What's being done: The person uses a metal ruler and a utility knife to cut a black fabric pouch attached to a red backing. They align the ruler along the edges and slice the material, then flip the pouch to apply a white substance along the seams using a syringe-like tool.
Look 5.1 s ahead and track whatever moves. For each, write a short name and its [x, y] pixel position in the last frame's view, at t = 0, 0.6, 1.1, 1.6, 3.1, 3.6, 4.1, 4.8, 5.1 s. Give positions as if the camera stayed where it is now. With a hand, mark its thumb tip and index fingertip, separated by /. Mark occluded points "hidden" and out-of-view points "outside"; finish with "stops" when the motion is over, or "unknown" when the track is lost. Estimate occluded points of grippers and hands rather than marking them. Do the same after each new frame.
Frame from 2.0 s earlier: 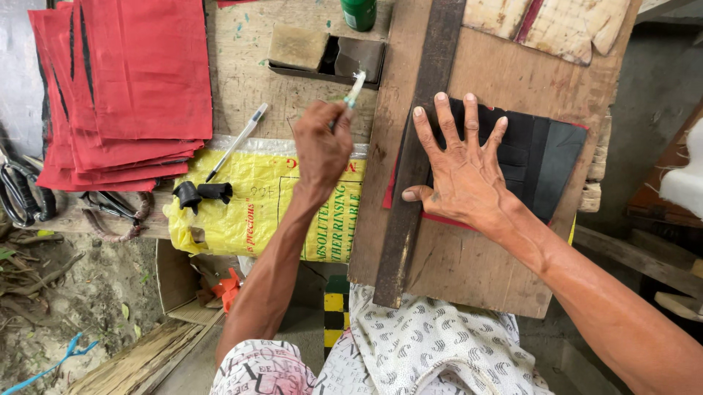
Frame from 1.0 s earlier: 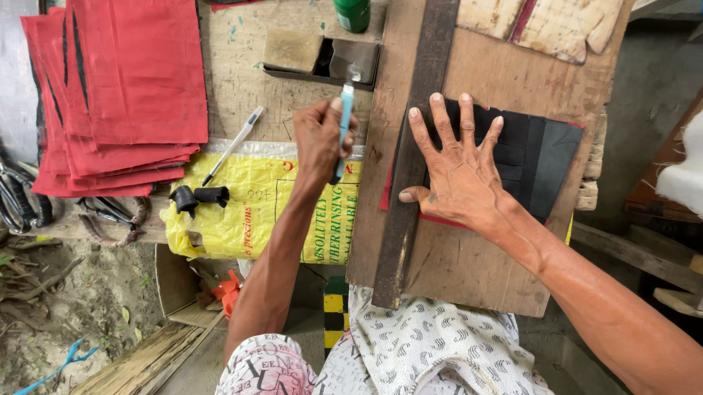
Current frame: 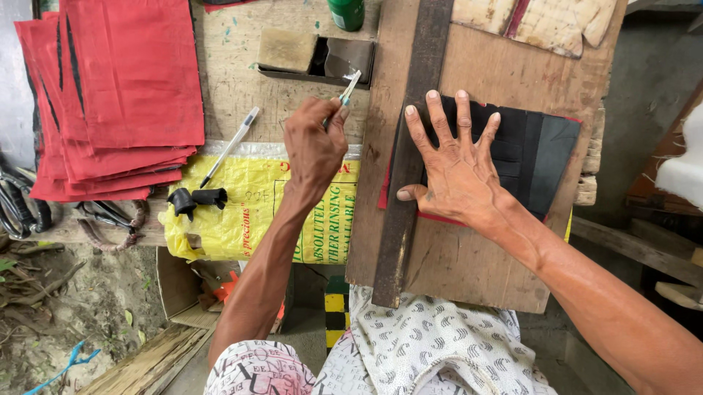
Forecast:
light blue utility knife: [345, 97] [354, 132] [362, 147] [398, 126] [395, 158] [391, 187] [385, 228] [384, 167] [390, 164]
left hand: [341, 106]/[338, 105] [351, 124]/[359, 135] [368, 134]/[374, 125] [397, 127]/[405, 130] [390, 167]/[391, 174] [390, 193]/[391, 196] [384, 237]/[386, 229] [384, 174]/[387, 167] [389, 170]/[392, 174]
right hand: [397, 198]/[411, 111] [394, 199]/[411, 112] [396, 199]/[413, 112] [404, 198]/[411, 113] [426, 194]/[408, 109] [409, 197]/[416, 108] [407, 198]/[416, 110] [416, 194]/[409, 109] [424, 194]/[411, 108]

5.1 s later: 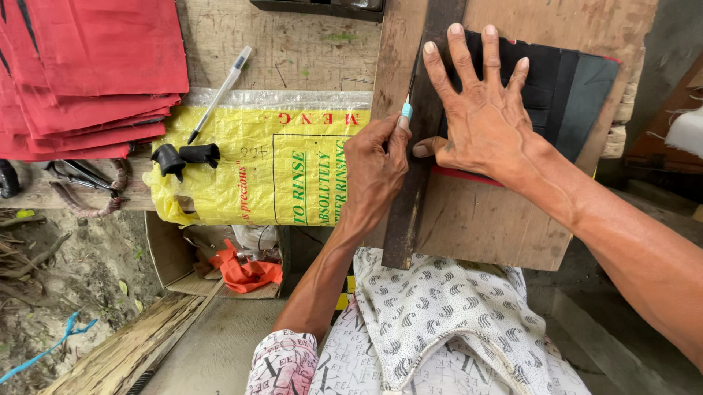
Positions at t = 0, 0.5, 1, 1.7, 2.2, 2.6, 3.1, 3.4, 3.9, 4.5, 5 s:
light blue utility knife: [405, 115] [407, 111] [405, 131] [398, 181] [395, 193] [360, 258] [311, 235] [301, 188] [279, 188] stops
long dark metal ruler: [426, 103] [426, 104] [426, 106] [421, 110] [421, 109] [419, 108] [386, 82] outside stops
black pouch panel with red backing: [535, 108] [532, 107] [532, 109] [529, 116] [529, 116] [494, 125] [512, 114] [500, 113] [499, 110] [494, 118] outside
left hand: [405, 122]/[406, 127] [405, 118]/[404, 126] [401, 141]/[401, 147] [398, 195]/[397, 184] [393, 206]/[394, 200] [381, 256]/[360, 251] [327, 236]/[315, 229] [314, 200]/[297, 188] [409, 180]/[385, 143] [414, 170]/[392, 139] [373, 94]/outside
right hand: [439, 151]/[429, 49] [438, 150]/[428, 48] [429, 153]/[428, 51] [414, 157]/[430, 51] [416, 157]/[430, 53] [480, 123]/[495, 47] [550, 111]/[578, 87] [558, 185]/[556, 180] [594, 147]/[628, 108] [598, 150]/[614, 113] [653, 91]/[651, 39]

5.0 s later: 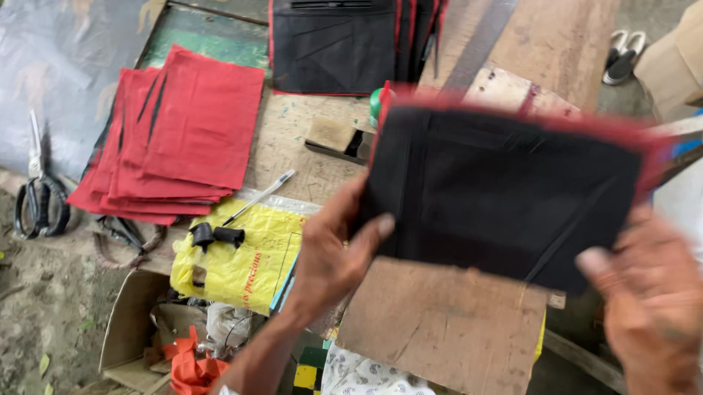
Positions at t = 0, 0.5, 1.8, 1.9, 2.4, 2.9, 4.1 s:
black pouch panel with red backing: [500, 192] [345, 43] stops
black pouch panel with red backing: [205, 118] [205, 118] [378, 243] [429, 286] [450, 283] [458, 253] [476, 253]
left hand: [390, 221]/[378, 160] [253, 29]/outside [319, 233]/[321, 215] [350, 255]/[364, 244] [397, 305]/[386, 277] [395, 301]/[383, 268] [396, 277]/[396, 249]
right hand: [579, 270]/[577, 235] [500, 69]/[518, 44] [412, 322]/[453, 271] [430, 333]/[439, 288] [501, 280]/[524, 252] [494, 276]/[528, 250] [531, 288]/[554, 262]

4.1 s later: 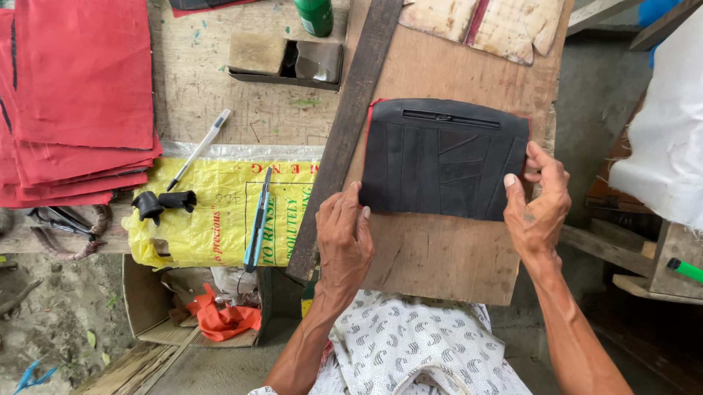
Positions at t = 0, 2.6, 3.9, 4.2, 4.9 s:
long dark metal ruler: [356, 97] [352, 46] [332, 91] stops
worn beige template with maroon stripe: [480, 18] hidden [453, 163] [453, 163] [448, 168]
left hand: [364, 211]/[355, 182] [357, 79]/[359, 63] [364, 150]/[357, 151] [364, 151]/[358, 151] [355, 147]/[352, 143]

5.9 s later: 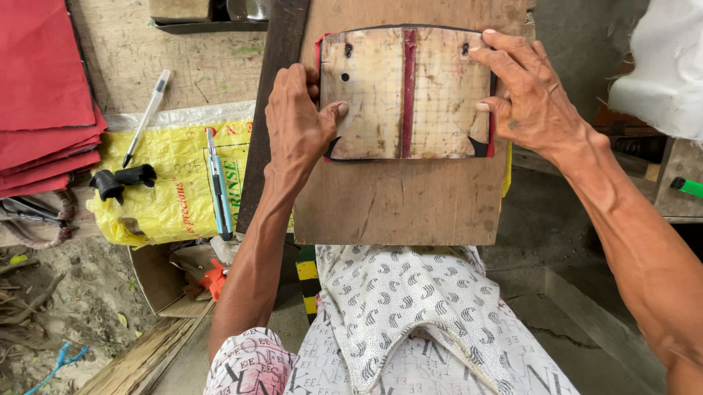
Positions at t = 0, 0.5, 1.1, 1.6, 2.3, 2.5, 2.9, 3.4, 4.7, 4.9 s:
black pouch panel with red backing: [406, 93] [412, 87] [416, 73] [415, 64] [413, 67] [407, 75] [403, 75] [411, 79] [416, 85] [421, 87]
worn beige template with maroon stripe: [408, 93] [412, 89] [415, 78] [411, 71] [410, 73] [407, 79] [404, 79] [410, 79] [412, 86] [418, 90]
left hand: [344, 107]/[315, 84] [352, 95]/[362, 39] [416, 86]/[408, 36] [364, 78]/[329, 29] [368, 82]/[351, 34] [400, 100]/[404, 51] [425, 103]/[431, 48] [443, 121]/[438, 49] [401, 76]/[406, 22] [381, 62]/[395, 14]
right hand: [479, 104]/[473, 62] [489, 100]/[477, 50] [432, 78]/[432, 26] [430, 80]/[428, 40] [418, 83]/[418, 43] [418, 83]/[416, 39] [451, 79]/[447, 36] [498, 95]/[485, 48] [422, 110]/[434, 52] [420, 116]/[433, 54]

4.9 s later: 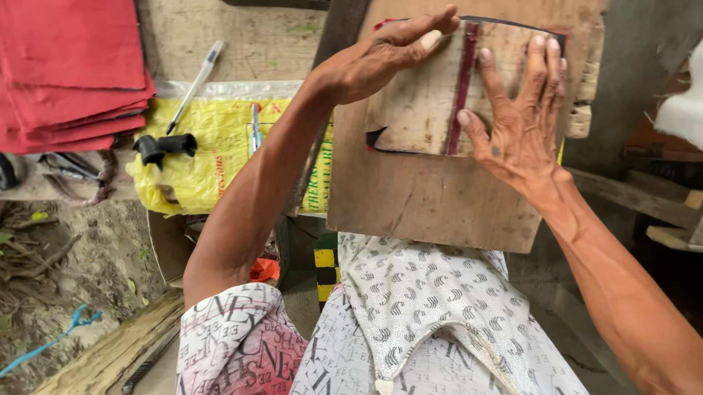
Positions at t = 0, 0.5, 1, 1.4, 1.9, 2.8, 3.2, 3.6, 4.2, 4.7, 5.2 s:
black pouch panel with red backing: [466, 87] [472, 84] [474, 81] [460, 80] [464, 90] [461, 4] stops
worn beige template with maroon stripe: [462, 89] [469, 86] [476, 81] [460, 82] [462, 92] [464, 87] [463, 89] [462, 82] [460, 67] [455, 65] [452, 70]
clear white ballpoint pen: [194, 87] [194, 87] [194, 87] [194, 87] [194, 87] [194, 87] [151, 19] [469, 18] [601, 54] [595, 30] [602, 12]
left hand: [429, 56]/[449, 9] [403, 96]/[455, 29] [404, 90]/[467, 24] [399, 95]/[444, 24] [427, 98]/[427, 28] [222, 100]/[197, 84] [159, 59]/[165, 70] [518, 26]/[525, 24] [567, 80]/[560, 77] [580, 55]/[566, 56] [579, 31]/[578, 22]
right hand: [460, 115]/[483, 54] [429, 123]/[472, 42] [433, 115]/[469, 43] [419, 127]/[454, 41] [429, 136]/[443, 36] [415, 136]/[439, 41] [408, 135]/[442, 38] [408, 124]/[445, 55] [406, 103]/[448, 26] [417, 101]/[444, 31] [411, 110]/[442, 30]

